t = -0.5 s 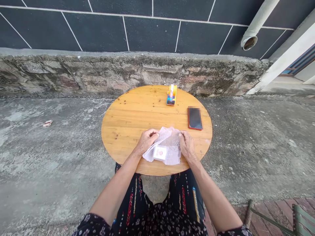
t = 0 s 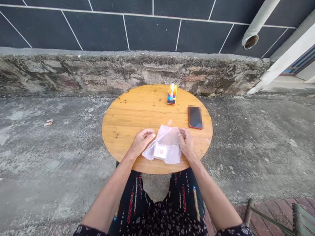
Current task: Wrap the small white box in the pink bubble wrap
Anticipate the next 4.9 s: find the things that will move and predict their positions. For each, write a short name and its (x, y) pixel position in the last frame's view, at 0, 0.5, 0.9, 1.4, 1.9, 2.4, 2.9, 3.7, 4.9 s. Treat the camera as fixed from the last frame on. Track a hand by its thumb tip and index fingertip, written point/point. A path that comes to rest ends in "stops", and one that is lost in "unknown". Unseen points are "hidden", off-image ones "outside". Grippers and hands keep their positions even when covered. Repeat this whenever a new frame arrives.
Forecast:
pink bubble wrap sheet: (164, 145) (162, 144) (161, 143) (160, 142) (159, 143) (159, 143) (158, 152) stops
left hand: (156, 134)/(155, 134) (153, 137)/(154, 139) (147, 137)/(146, 140) (142, 139)/(143, 139) (142, 139)/(144, 139) (142, 139)/(144, 139) (142, 139)/(144, 139) (142, 139)/(144, 139) (144, 139)/(144, 141)
right hand: (179, 134)/(178, 130) (177, 135)/(175, 133) (178, 134)/(176, 133) (182, 133)/(181, 131) (171, 143)/(170, 138) (171, 151)/(169, 148) (171, 181)/(167, 181) (167, 158)/(166, 145) (164, 158)/(163, 143)

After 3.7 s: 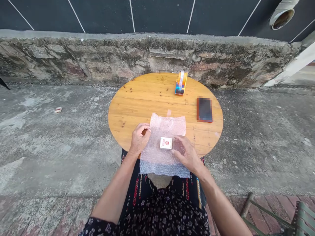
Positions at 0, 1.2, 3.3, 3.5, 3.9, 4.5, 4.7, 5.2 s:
small white box with red logo: (166, 143) (167, 143) (202, 133) stops
right hand: (174, 150)/(174, 137) (171, 150)/(170, 135) (201, 139)/(207, 132) (202, 139)/(208, 131) (203, 144)/(209, 134) (185, 152)/(181, 148) (172, 152)/(169, 144) (183, 150)/(181, 144)

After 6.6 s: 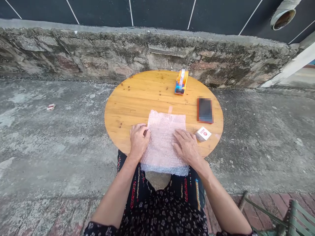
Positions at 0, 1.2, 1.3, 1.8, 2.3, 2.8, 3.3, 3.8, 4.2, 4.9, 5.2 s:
left hand: (148, 130)/(149, 131) (167, 144)/(168, 138) (165, 145)/(167, 139) (160, 149)/(162, 145) (161, 154)/(164, 150) (148, 151)/(150, 147) (165, 157)/(169, 154) (149, 155)/(153, 152) (154, 148)/(157, 146) stops

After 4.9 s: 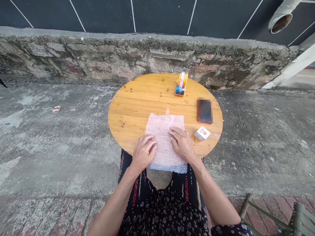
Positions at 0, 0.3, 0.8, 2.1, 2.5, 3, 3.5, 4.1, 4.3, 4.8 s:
right hand: (173, 138)/(167, 133) (173, 140)/(169, 134) (174, 138)/(169, 132) (171, 151)/(167, 144) (179, 151)/(176, 145) (190, 148)/(189, 141) (190, 147)/(189, 140) (195, 149)/(194, 144) (196, 149)/(195, 144) (205, 148)/(211, 139)

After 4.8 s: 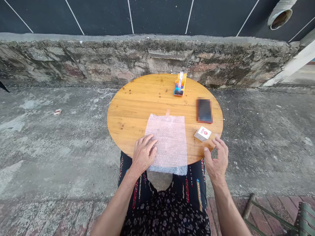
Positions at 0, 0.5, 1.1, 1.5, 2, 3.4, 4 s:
small white box with red logo: (203, 134) (203, 134) (202, 135) (198, 137) (167, 140) (166, 140) (164, 136)
right hand: (206, 149)/(211, 140) (201, 144)/(211, 131) (201, 142)/(208, 132) (198, 144)/(204, 134) (171, 147)/(170, 135) (170, 147)/(170, 135) (168, 142)/(167, 130)

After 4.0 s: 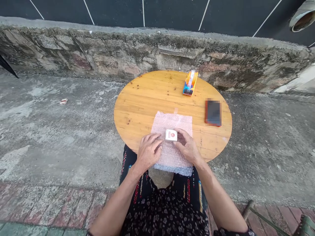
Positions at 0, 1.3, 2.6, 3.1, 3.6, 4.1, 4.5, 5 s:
pink bubble wrap sheet: (171, 142) (171, 142) (171, 141) (171, 137) (170, 130) stops
left hand: (160, 146)/(164, 142) (159, 146)/(164, 142) (156, 145)/(161, 141) (139, 139)/(152, 137) (154, 147)/(155, 135) (160, 137)/(160, 132) (160, 134)/(161, 134) (159, 136)/(160, 129)
right hand: (175, 142)/(174, 130) (175, 143)/(174, 130) (176, 168)/(167, 157) (179, 156)/(173, 152) (180, 140)/(176, 140) (176, 131)/(175, 133) (177, 129)/(177, 130) (178, 128)/(179, 130)

